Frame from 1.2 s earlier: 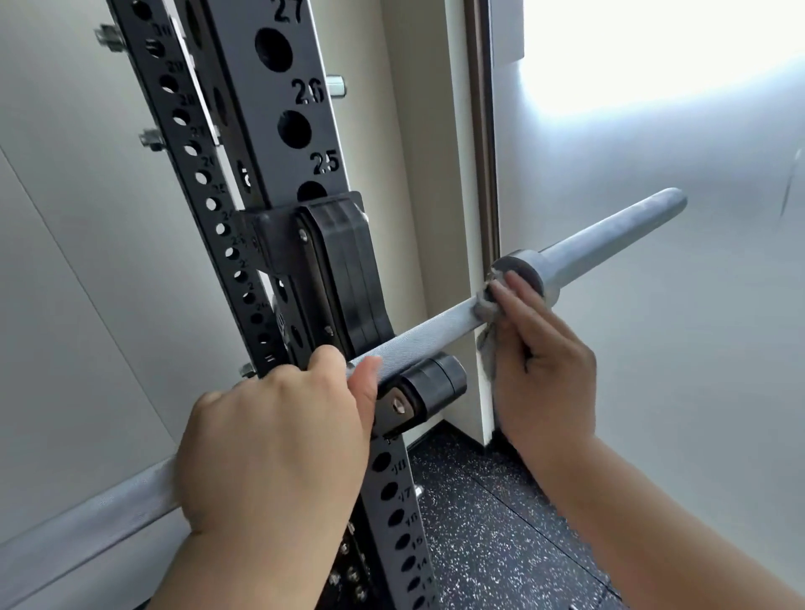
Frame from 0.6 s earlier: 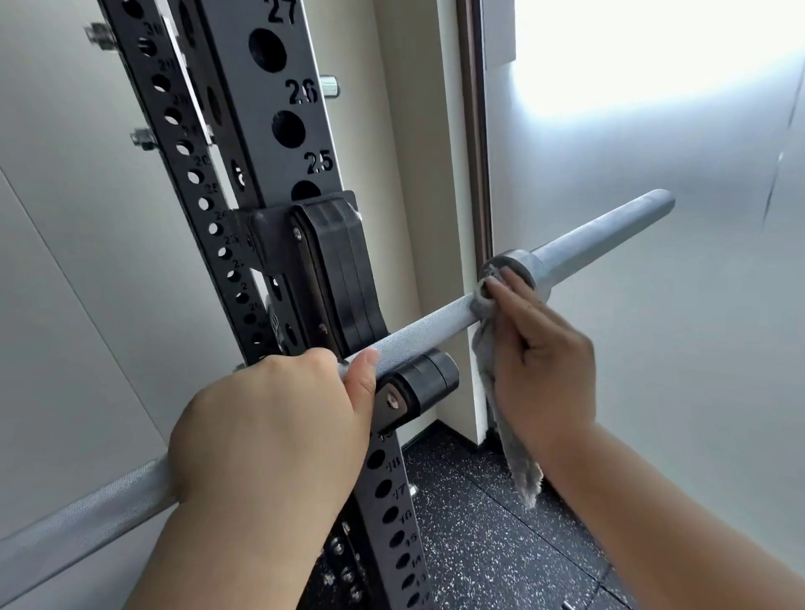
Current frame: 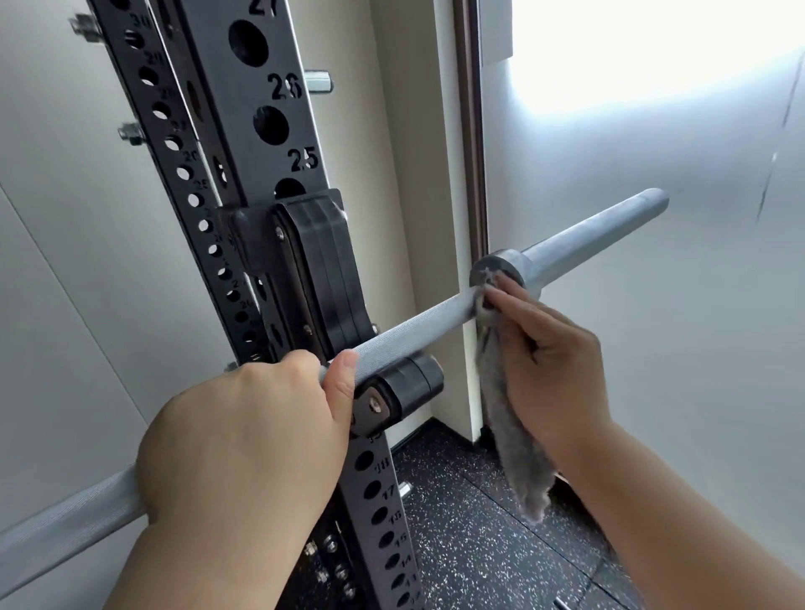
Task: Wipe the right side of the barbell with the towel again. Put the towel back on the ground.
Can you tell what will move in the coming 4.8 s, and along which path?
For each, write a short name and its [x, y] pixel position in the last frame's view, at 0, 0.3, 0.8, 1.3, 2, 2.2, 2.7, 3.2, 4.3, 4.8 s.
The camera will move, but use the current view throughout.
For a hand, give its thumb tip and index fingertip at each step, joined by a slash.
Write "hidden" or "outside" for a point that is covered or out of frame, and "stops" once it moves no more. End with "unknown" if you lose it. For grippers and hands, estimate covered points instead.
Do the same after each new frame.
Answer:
gray towel: [501, 396] [555, 361] [435, 356] [474, 357] [450, 411] [466, 359] [476, 414] [466, 372] [519, 413] [396, 516]
left hand: [334, 344]/[294, 418] [339, 344]/[302, 417] [339, 328]/[301, 388] [312, 375]/[273, 411] [315, 325]/[279, 410] [314, 327]/[277, 411] [316, 330]/[288, 406] [329, 365]/[284, 423] [57, 472]/[37, 518] [35, 469]/[16, 529]
right hand: [496, 315]/[482, 287] [562, 267]/[543, 246] [455, 368]/[431, 328] [487, 371]/[458, 303] [437, 382]/[412, 335] [468, 338]/[462, 294] [467, 361]/[441, 310] [468, 353]/[461, 306] [462, 297]/[418, 296] [252, 481]/[215, 485]

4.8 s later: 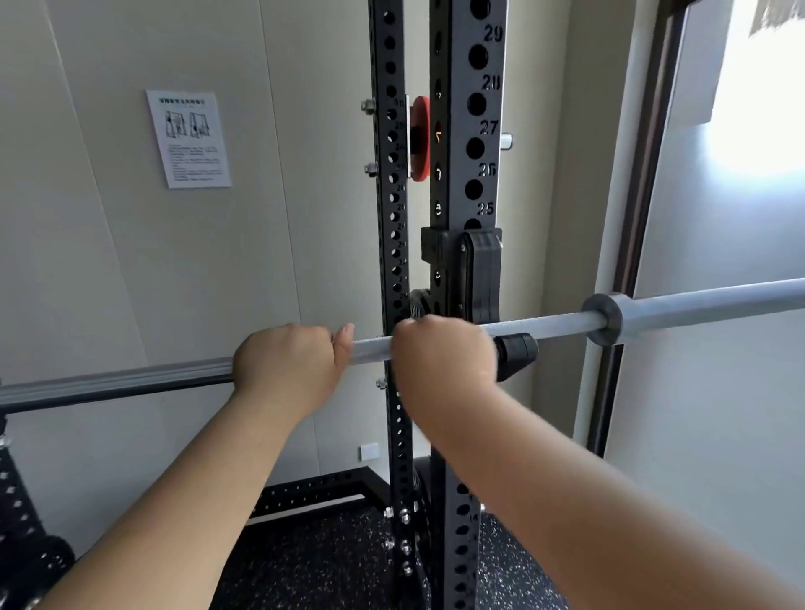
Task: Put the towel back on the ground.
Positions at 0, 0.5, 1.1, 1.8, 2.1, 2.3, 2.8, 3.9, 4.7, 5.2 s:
gray towel: [486, 416] [393, 442] [249, 512] outside outside outside hidden hidden hidden hidden
left hand: [346, 323]/[317, 353] [334, 324]/[324, 349] [161, 417]/[171, 371] outside outside outside unknown
right hand: [427, 356]/[410, 354] [391, 404]/[359, 352] [238, 429]/[201, 384] [212, 546]/[204, 520] outside outside unknown

